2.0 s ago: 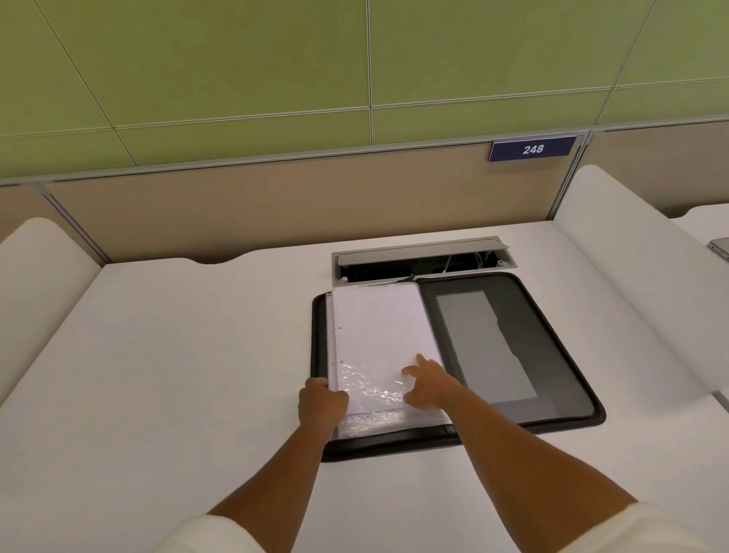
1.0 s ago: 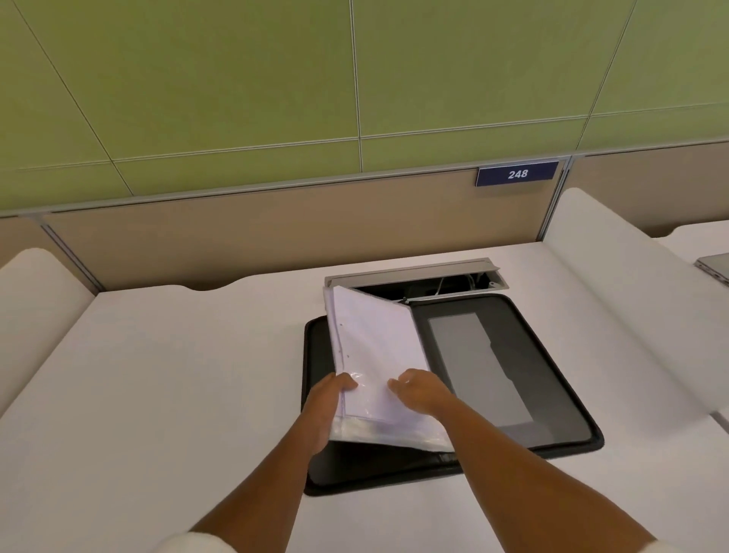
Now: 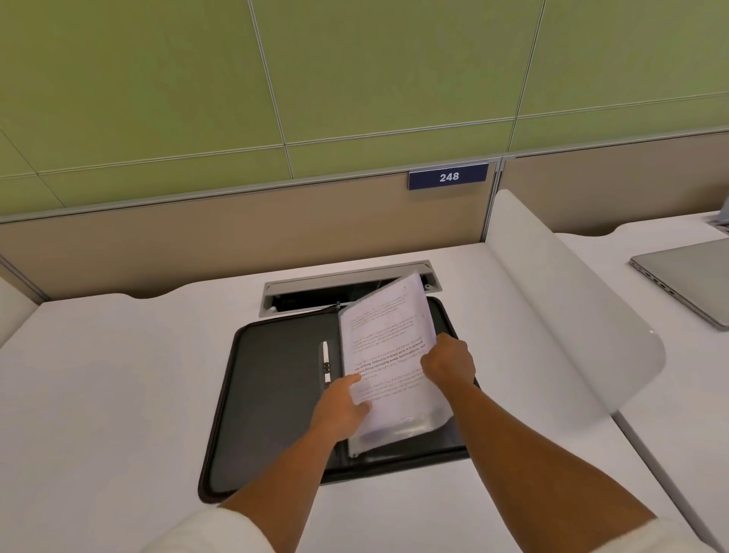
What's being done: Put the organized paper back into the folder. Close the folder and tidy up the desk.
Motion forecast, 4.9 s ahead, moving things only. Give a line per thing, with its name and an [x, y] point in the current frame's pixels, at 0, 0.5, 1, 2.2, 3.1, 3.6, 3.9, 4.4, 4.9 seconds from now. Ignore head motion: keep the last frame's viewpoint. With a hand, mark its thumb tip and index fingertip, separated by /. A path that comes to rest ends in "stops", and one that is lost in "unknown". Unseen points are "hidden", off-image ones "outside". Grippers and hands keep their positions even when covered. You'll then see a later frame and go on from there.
black leather zip folder: [338, 390] [338, 390] [338, 390] [346, 384] [335, 381] [375, 375] [407, 364] [414, 372] [406, 375]
left hand: [370, 399]/[361, 372] [383, 418]/[373, 385] [383, 418]/[375, 390] [228, 439]/[204, 436] [215, 382]/[241, 387] [345, 343]/[346, 350] [382, 373]/[376, 362] [386, 375]/[384, 365] [357, 339]/[363, 341]
right hand: [432, 355]/[435, 354] [443, 378]/[442, 375] [407, 411]/[406, 389] [309, 432]/[328, 392] [294, 385]/[320, 386] [373, 297]/[365, 313] [428, 304]/[412, 321] [471, 362]/[465, 360] [435, 327]/[432, 321]

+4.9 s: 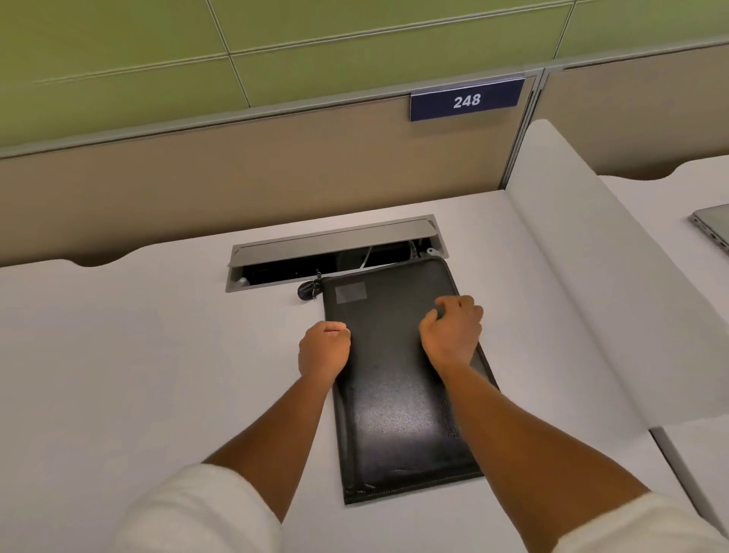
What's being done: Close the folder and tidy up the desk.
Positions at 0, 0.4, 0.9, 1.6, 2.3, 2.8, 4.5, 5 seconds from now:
left hand: [340, 329]/[348, 331] [322, 288]/[317, 303] [310, 271]/[314, 284] [307, 276]/[311, 276] [313, 275]/[308, 274] [310, 279]/[308, 276] [368, 271]/[373, 267] [417, 263]/[417, 258]
right hand: [437, 315]/[434, 306] [363, 278]/[358, 272] [340, 266]/[344, 266] [312, 265]/[315, 265] [324, 265]/[328, 270] [328, 265]/[329, 266] [433, 251]/[435, 253] [435, 250]/[436, 253]

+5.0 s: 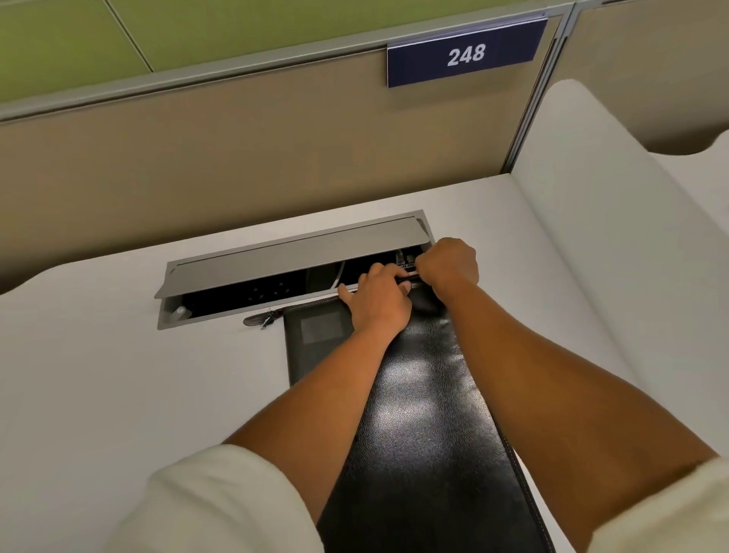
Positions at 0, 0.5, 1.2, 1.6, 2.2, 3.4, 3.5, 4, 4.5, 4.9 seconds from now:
black leather zip folder: [404, 422] [398, 423] [395, 427] [396, 433] [402, 429] [398, 445] [398, 443] [399, 447] [403, 456] [409, 465]
left hand: [405, 281]/[405, 273] [403, 282]/[405, 272] [435, 291]/[438, 273] [442, 310]/[463, 303] [445, 351]/[460, 335] [491, 489]/[496, 436] [491, 484]/[494, 438] [510, 531]/[514, 484] [509, 529]/[519, 497] outside/[536, 547]
right hand: [428, 262]/[430, 266] [456, 299]/[451, 291] [464, 311]/[456, 312] [477, 347]/[471, 343] [498, 396]/[492, 396] [528, 473]/[520, 470] [534, 491]/[523, 487] [550, 528]/[538, 523] outside outside

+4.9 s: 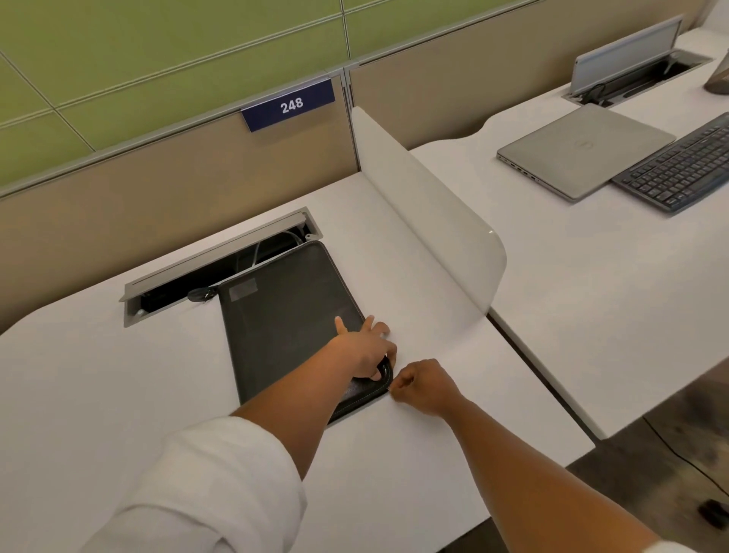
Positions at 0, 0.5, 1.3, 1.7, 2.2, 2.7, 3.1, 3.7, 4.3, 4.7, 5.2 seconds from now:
black leather zip folder: [295, 333] [297, 332] [297, 342] [295, 343] [290, 346] [289, 347] [289, 347] [287, 348] [294, 345] [296, 343] [304, 340]
left hand: [371, 374]/[386, 365] [372, 373]/[388, 366] [344, 414]/[333, 396] [338, 409]/[330, 414] [293, 394]/[264, 363] [281, 399]/[238, 404] [270, 402]/[245, 417] [269, 403]/[249, 418] [266, 385]/[240, 384] [260, 375]/[237, 386] [266, 369]/[244, 384]
right hand: [398, 395]/[393, 395] [381, 407]/[377, 413] [371, 404]/[370, 409] [367, 407]/[364, 412] [350, 421]/[344, 427] [316, 439]/[313, 445] [299, 445]/[298, 446] [254, 465]/[267, 468] [323, 367]/[343, 343] [345, 345]/[365, 334] [352, 334]/[376, 328]

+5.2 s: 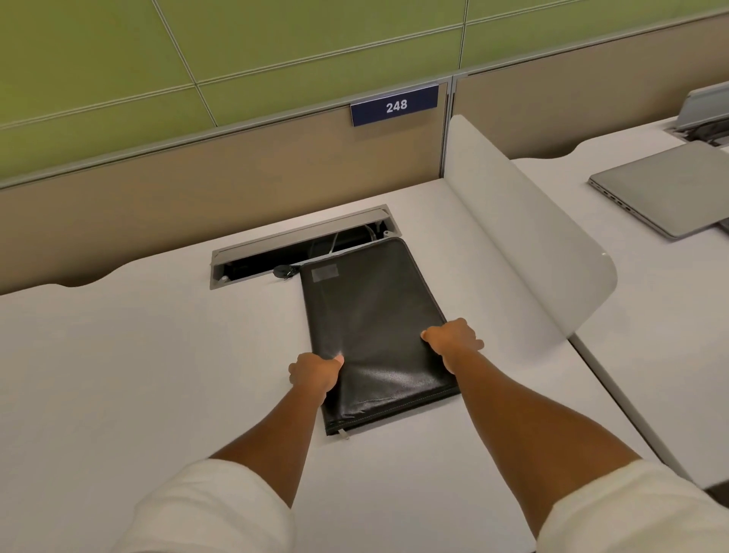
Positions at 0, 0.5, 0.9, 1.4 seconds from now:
black leather zip folder: [379, 331] [424, 302] [452, 288] [456, 286]
left hand: [340, 351]/[314, 362] [389, 323]/[370, 327] [417, 309]/[396, 317] [424, 307]/[396, 311]
right hand: [430, 333]/[451, 332] [481, 311]/[489, 313] [507, 297]/[511, 298] [496, 295]/[508, 292]

